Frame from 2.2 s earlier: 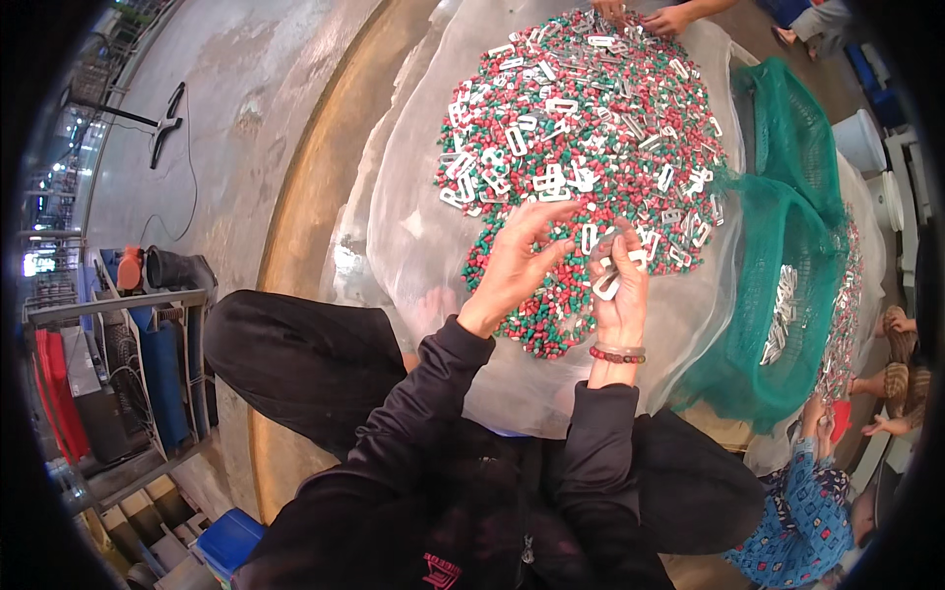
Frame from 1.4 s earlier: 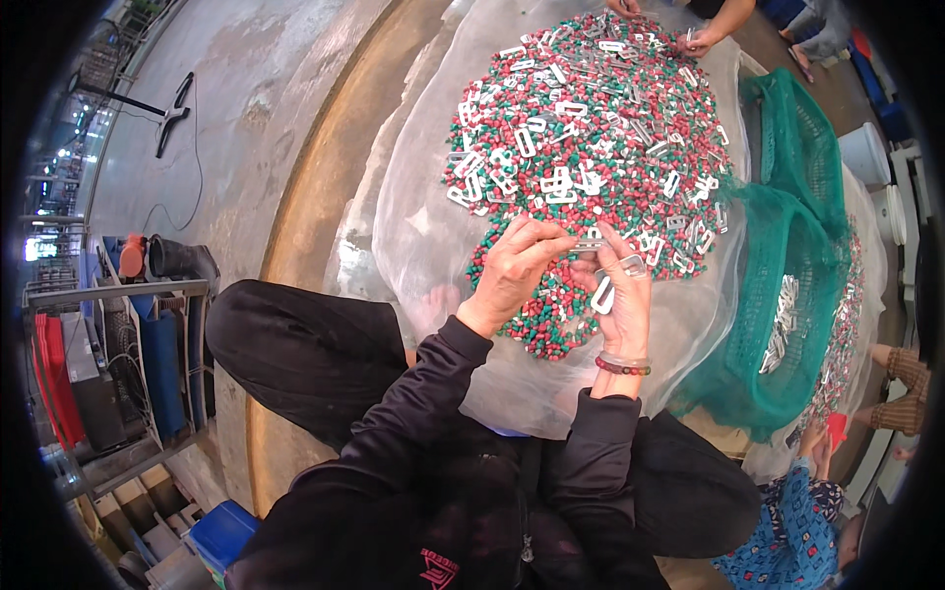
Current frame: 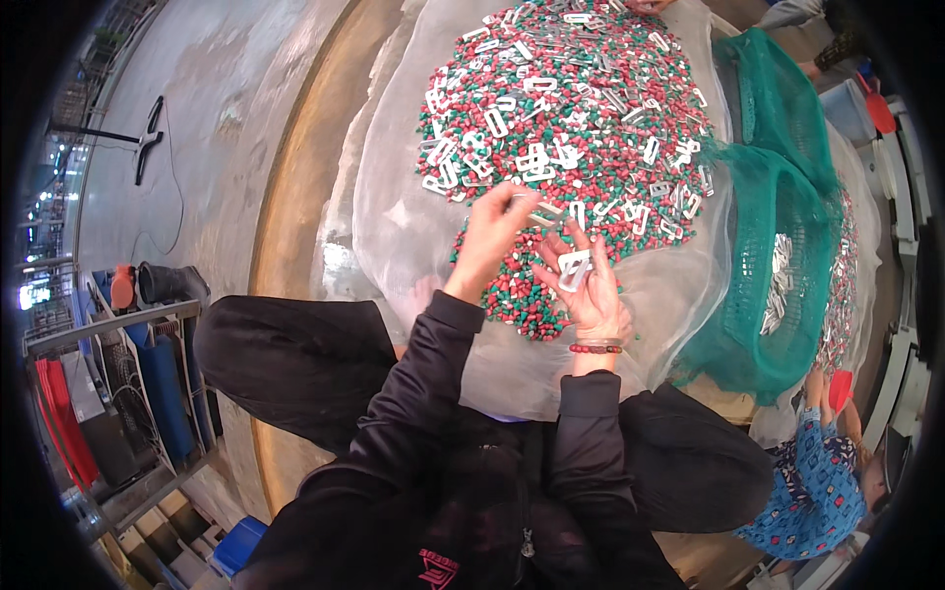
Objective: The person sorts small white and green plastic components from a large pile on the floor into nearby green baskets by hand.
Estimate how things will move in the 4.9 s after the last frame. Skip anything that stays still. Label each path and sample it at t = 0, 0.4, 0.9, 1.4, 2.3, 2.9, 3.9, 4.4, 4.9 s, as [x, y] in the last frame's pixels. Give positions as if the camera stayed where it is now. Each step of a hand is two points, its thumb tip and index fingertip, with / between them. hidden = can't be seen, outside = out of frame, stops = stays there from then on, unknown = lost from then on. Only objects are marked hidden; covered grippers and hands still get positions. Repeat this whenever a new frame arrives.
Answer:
stack of silver slotted metal clips: [574, 268] [586, 258] [511, 200] [526, 263] [510, 225] [496, 193] [531, 224] [530, 192] [548, 202]
handful of silver slotted metal clips: hidden hidden [572, 214] [596, 255] [557, 217] [664, 216] [630, 228] [620, 240] [609, 253]
left hand: [537, 195]/[539, 205] [575, 261]/[576, 243] [509, 192]/[512, 170] [524, 265]/[533, 249] [517, 247]/[496, 230] [499, 158]/[507, 176] [537, 245]/[533, 227] [554, 201]/[542, 203] [554, 217]/[540, 205]
right hand: [606, 239]/[572, 223] [610, 242]/[588, 236] [567, 219]/[584, 215] [587, 258]/[583, 250] [540, 226]/[553, 218] [660, 205]/[662, 208] [619, 216]/[618, 219] [575, 267]/[583, 251] [627, 235]/[617, 223]

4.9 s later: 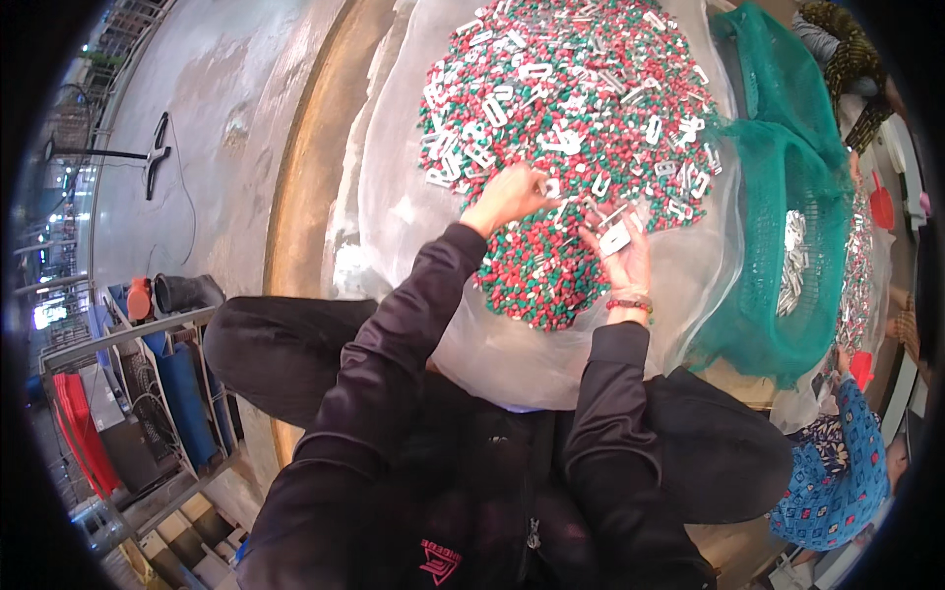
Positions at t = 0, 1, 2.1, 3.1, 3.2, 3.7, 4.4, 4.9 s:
stack of silver slotted metal clips: [549, 187] hidden hidden hidden hidden [509, 174] [531, 211] [551, 173]
handful of silver slotted metal clips: [616, 236] hidden [790, 264] stops
left hand: [557, 202]/[542, 191] [560, 228]/[545, 221] [525, 237]/[516, 218] [518, 205]/[509, 196] [517, 200]/[508, 193] [521, 155]/[518, 149] [539, 223]/[536, 212] [557, 176]/[555, 173]
right hand: [631, 215]/[620, 204] [796, 241]/[795, 221] [601, 233]/[606, 206] [629, 189]/[634, 180] [627, 192]/[632, 182] [557, 235]/[570, 225] [629, 166]/[617, 165] [614, 191]/[616, 179]

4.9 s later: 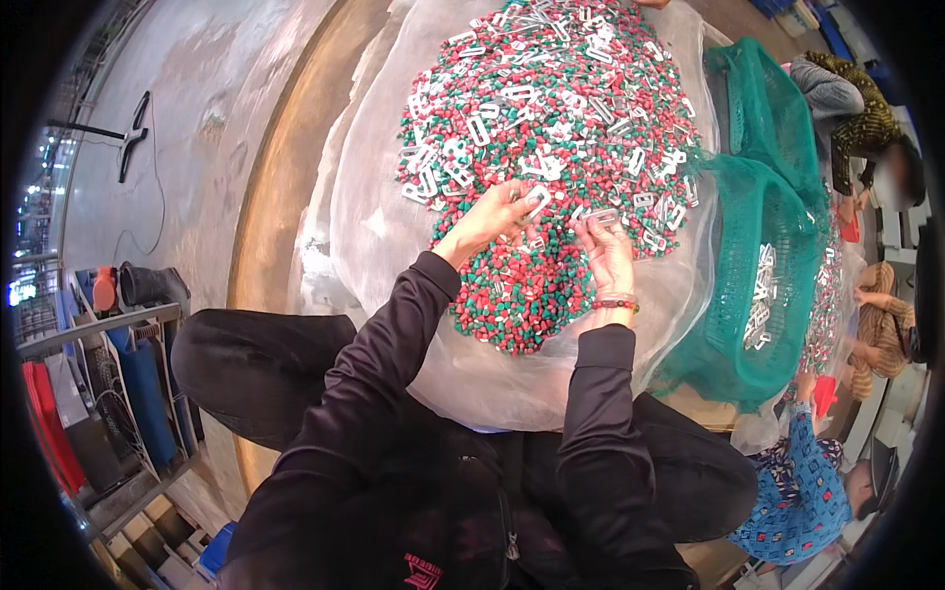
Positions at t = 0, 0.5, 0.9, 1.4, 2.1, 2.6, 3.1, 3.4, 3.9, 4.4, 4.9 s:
stack of silver slotted metal clips: [532, 201] hidden hidden hidden [505, 247] [495, 244] [491, 248] [498, 246] [487, 241] [487, 250] [501, 249]
small bunch of silver metal clips: [600, 220] [571, 215] [573, 218] [560, 226] [546, 244] [536, 233] [532, 237] [538, 233] [529, 235] [522, 244] [538, 240]
left hand: [537, 205]/[535, 200] [549, 218]/[542, 210] [557, 224]/[555, 229] [542, 217]/[537, 230] [533, 247]/[536, 248] [528, 241]/[525, 251] [522, 243]/[525, 245] [521, 241]/[519, 244] [517, 233]/[517, 244] [519, 248]/[520, 254] [526, 245]/[514, 252]
right hand: [592, 221]/[595, 209] [580, 216]/[575, 212] [573, 215]/[568, 208] [556, 219]/[555, 213] [568, 228]/[555, 228] [551, 226]/[542, 224] [552, 224]/[540, 226] [559, 223]/[549, 221] [553, 226]/[541, 227] [547, 229]/[535, 231] [559, 231]/[546, 230]

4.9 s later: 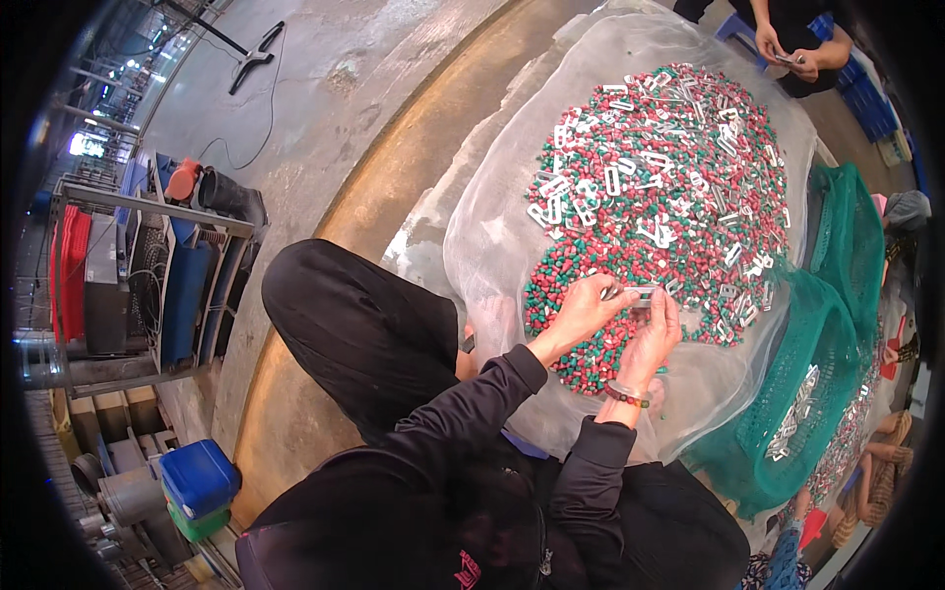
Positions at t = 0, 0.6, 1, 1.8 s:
stack of silver slotted metal clips: [608, 292] [603, 289] [602, 288] [589, 288]
small bunch of silver metal clips: [642, 295] [635, 295] [633, 296] [623, 294]
right hand: [664, 293]/[652, 289] [656, 289]/[648, 284] [658, 292]/[651, 285] [642, 292]/[634, 286]

